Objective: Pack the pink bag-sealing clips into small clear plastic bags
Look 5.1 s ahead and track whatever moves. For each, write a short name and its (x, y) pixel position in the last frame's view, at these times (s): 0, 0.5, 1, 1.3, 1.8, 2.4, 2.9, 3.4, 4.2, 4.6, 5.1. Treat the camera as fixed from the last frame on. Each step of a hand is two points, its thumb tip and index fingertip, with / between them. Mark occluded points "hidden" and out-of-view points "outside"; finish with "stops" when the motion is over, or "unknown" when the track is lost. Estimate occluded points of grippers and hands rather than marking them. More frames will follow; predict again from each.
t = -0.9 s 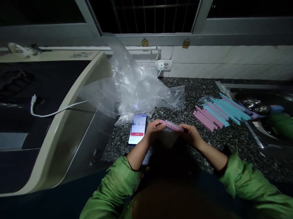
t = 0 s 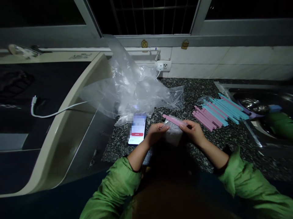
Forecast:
small clear plastic bag with pink clip: (174, 127) (172, 129) (170, 125) (170, 125) (178, 125) (201, 87) (194, 84) (191, 86) stops
small clear plastic bag: (202, 101) (202, 101) (202, 101) (202, 101) (202, 101) (202, 101) (202, 101) (202, 101) (198, 104) (181, 122) (178, 124)
left hand: (170, 127)/(167, 133) (169, 124)/(167, 124) (165, 121)/(163, 122) (165, 120)/(163, 121) (179, 125)/(176, 124) (197, 101)/(186, 91) (194, 100)/(194, 93) (195, 101)/(197, 97) (171, 128)/(169, 118) (155, 133)/(148, 121) (139, 133)/(134, 123)
right hand: (179, 125)/(179, 126) (177, 127)/(177, 128) (173, 130)/(177, 133) (179, 125)/(179, 120) (186, 122)/(187, 121) (209, 91)/(210, 91) (199, 87)/(201, 87) (201, 89)/(204, 92) (200, 97)/(201, 99) (184, 114)/(185, 115) (181, 117)/(182, 118)

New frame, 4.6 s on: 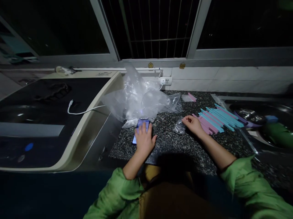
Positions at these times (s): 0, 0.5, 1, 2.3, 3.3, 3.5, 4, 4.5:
small clear plastic bag: (179, 127) (177, 128) (177, 130) (175, 128) (175, 120) (174, 120) (171, 119) (171, 120)
left hand: (156, 135)/(151, 124) (142, 134)/(138, 125) (141, 115)/(143, 110) (167, 128)/(166, 131) (166, 127)/(165, 129) (170, 128)/(170, 128) (165, 124)/(164, 126) (165, 125)/(164, 126)
right hand: (181, 119)/(183, 120) (179, 122)/(181, 123) (178, 123)/(180, 124) stops

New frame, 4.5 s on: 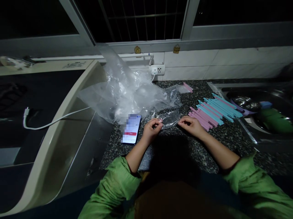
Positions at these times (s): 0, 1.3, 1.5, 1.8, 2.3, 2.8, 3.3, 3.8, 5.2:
small clear plastic bag: (169, 119) (170, 133) (170, 133) (170, 133) (169, 134) (169, 136) (171, 132) (174, 130) (163, 126)
left hand: (162, 124)/(161, 126) (168, 129)/(166, 129) (167, 128)/(165, 129) (168, 128)/(165, 126) (167, 127)/(164, 129) (168, 127)/(165, 129) (170, 131)/(168, 133) (172, 132)/(165, 136) (163, 121)/(163, 123)
right hand: (178, 122)/(179, 123) (173, 128)/(175, 130) (173, 128)/(175, 131) (173, 129)/(175, 131) (172, 129)/(174, 131) (171, 129)/(174, 131) (173, 126)/(175, 128) (175, 122)/(177, 124) (168, 135)/(171, 138)

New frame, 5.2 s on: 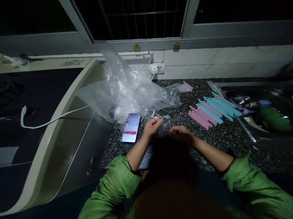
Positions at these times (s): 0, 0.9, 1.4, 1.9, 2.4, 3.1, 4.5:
small clear plastic bag: (163, 125) (161, 124) (162, 125) (166, 128) (164, 129) (157, 131) (154, 130)
pink bag-sealing clip: (198, 121) (195, 120) (189, 120) (171, 120) (165, 122) (156, 123) (156, 126)
left hand: (163, 120)/(163, 122) (161, 120)/(161, 120) (162, 120)/(162, 123) (164, 122)/(163, 125) (164, 122)/(162, 127) (155, 122)/(155, 125) (146, 117)/(155, 125)
right hand: (168, 134)/(170, 136) (197, 122)/(199, 121) (193, 124)/(195, 124) (176, 122)/(177, 122) (169, 124)/(170, 124) (159, 125)/(158, 123) (162, 128)/(160, 125)

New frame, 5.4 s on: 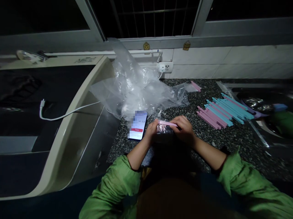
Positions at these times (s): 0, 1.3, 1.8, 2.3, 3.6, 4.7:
pink bag-sealing clip: (168, 123) (167, 124) (167, 123) (168, 122) (173, 120) (177, 121)
right hand: (170, 125)/(169, 124) (170, 124)/(168, 125) (170, 124)/(168, 124) (171, 123)/(169, 123) (177, 120)/(176, 120) (184, 116)/(184, 115)

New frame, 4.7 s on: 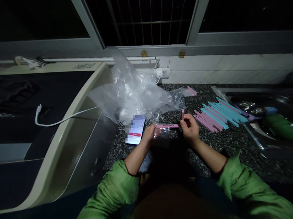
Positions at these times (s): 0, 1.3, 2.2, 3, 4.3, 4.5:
pink bag-sealing clip: (175, 125) (180, 122) (181, 122) (179, 126) (179, 127) (178, 128)
left hand: (156, 122)/(159, 128) (155, 120)/(157, 125) (155, 121)/(156, 126) (156, 121)/(158, 127) (165, 130)/(165, 130) (165, 129)/(164, 130)
right hand: (181, 120)/(181, 119) (187, 118)/(186, 117) (188, 119)/(187, 119) (177, 128)/(177, 126) (176, 127)/(176, 127) (175, 128)/(175, 128)

